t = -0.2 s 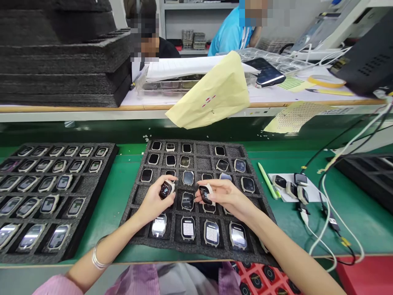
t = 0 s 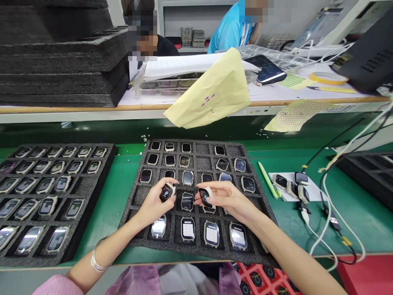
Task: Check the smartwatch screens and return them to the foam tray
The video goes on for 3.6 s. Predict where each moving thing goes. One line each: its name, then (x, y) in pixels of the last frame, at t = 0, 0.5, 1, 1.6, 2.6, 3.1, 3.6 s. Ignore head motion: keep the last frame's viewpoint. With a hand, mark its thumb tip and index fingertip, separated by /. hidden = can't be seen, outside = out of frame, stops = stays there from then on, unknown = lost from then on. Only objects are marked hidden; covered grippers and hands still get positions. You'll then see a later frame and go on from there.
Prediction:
silver square smartwatch: (167, 193) (168, 194) (168, 196) (174, 192) (176, 194) (174, 194) (170, 198)
silver square smartwatch: (206, 197) (205, 198) (206, 197) (200, 192) (204, 195) (219, 202) (251, 206)
right hand: (207, 200)/(197, 186) (207, 201)/(196, 188) (207, 200)/(198, 186) (204, 189)/(193, 181) (201, 192)/(194, 180) (217, 211)/(212, 190) (248, 213)/(245, 195)

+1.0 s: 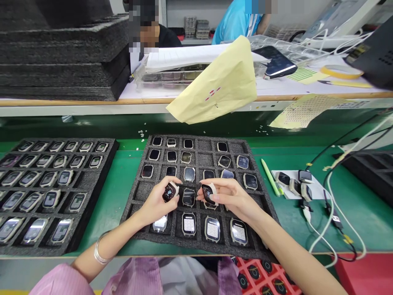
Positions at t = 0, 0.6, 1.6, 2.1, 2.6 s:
silver square smartwatch: (170, 192) (176, 188) (179, 191) (176, 190) (172, 195)
silver square smartwatch: (209, 193) (203, 189) (206, 191) (221, 199) (253, 203)
right hand: (210, 197)/(201, 182) (207, 186)/(195, 178) (204, 189)/(197, 177) (220, 208)/(214, 187) (250, 210)/(248, 193)

